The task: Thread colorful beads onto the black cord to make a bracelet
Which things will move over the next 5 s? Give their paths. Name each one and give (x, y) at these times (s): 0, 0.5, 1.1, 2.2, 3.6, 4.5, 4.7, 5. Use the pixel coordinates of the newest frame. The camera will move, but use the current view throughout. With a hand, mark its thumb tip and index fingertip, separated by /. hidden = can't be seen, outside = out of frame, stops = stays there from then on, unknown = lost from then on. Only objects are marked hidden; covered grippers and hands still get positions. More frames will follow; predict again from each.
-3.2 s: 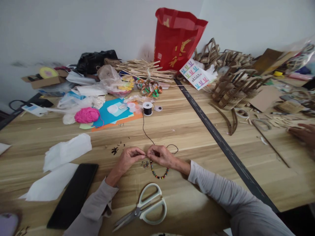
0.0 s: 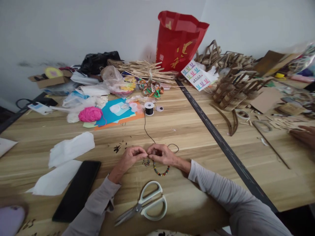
left hand: (147, 155)/(145, 157) (147, 153)/(145, 155) (147, 154)/(148, 155) (152, 157)/(155, 158) (158, 159)/(159, 161) (156, 162)/(157, 163) (157, 165)/(159, 166) (159, 172)/(160, 172)
right hand: (150, 157)/(148, 156) (147, 157)/(148, 157) (155, 152)/(156, 152) (157, 152)/(157, 152) (162, 159)/(160, 157) (163, 155)/(164, 157) (164, 156)/(165, 157) (165, 156)/(166, 159)

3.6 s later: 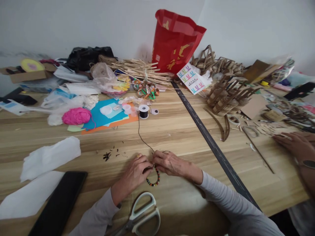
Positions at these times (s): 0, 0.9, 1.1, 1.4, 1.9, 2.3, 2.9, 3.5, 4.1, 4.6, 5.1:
black cord with colorful beads: (154, 184) (153, 182) (153, 182) (154, 181) (150, 178) stops
left hand: (152, 168)/(153, 170) (150, 172)/(151, 173) (151, 176)/(152, 177) (153, 183)/(154, 183) (146, 180)/(146, 185) (142, 180)/(144, 184) (138, 166)/(139, 169) (140, 168)/(141, 170) (142, 170)/(152, 170) (141, 168)/(153, 169) (140, 168)/(152, 170)
right hand: (157, 168)/(154, 165) (157, 163)/(158, 165) (159, 164)/(159, 166) (159, 165)/(160, 168) (158, 166)/(160, 169) (157, 169)/(159, 171) (157, 167)/(157, 169) (157, 168)/(157, 171) (156, 167)/(157, 169) stops

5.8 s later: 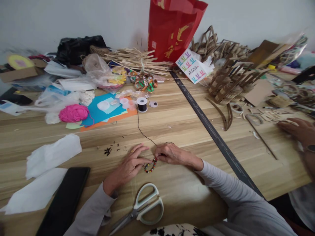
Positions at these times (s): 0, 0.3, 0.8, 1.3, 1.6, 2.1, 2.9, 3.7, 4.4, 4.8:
left hand: (141, 162)/(153, 164) (141, 162)/(153, 164) (140, 163)/(152, 165) (139, 163)/(151, 166) (139, 163)/(152, 166) (139, 164)/(150, 168) (138, 164)/(150, 168) (144, 168)/(149, 169) (146, 168)/(149, 169) (146, 171)/(149, 173)

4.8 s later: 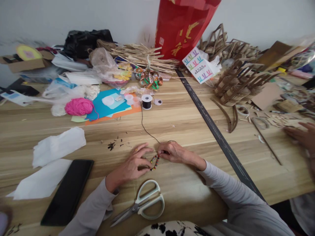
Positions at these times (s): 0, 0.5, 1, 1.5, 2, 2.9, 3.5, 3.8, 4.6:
black cord with colorful beads: (154, 168) (154, 167) (155, 166) (156, 164) stops
left hand: (148, 168)/(152, 170) (148, 168)/(153, 170) (149, 168)/(152, 170) (154, 167)/(154, 169) (154, 167)/(156, 168) (154, 166)/(158, 166) (154, 166)/(159, 165) (155, 166)/(160, 164) (155, 164)/(161, 160)

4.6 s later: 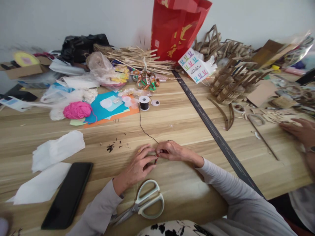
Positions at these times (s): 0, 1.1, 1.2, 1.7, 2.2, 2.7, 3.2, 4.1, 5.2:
black cord with colorful beads: (155, 163) (152, 167) (153, 166) (155, 162) (153, 151) (152, 152) (156, 146) (159, 147) (161, 144)
left hand: (154, 164)/(160, 160) (157, 154)/(159, 156) (157, 154)/(158, 157) (149, 152)/(150, 154) (141, 153)/(140, 156) (141, 157)/(141, 159) (142, 155)/(143, 161) (140, 156)/(144, 157) (143, 157)/(143, 161)
right hand: (159, 154)/(158, 156) (160, 153)/(158, 154) (161, 153)/(158, 154) (167, 143)/(166, 145) (171, 138)/(171, 140) (159, 140)/(158, 139) (138, 155)/(140, 155) (149, 159)/(151, 160) (146, 159)/(145, 159)

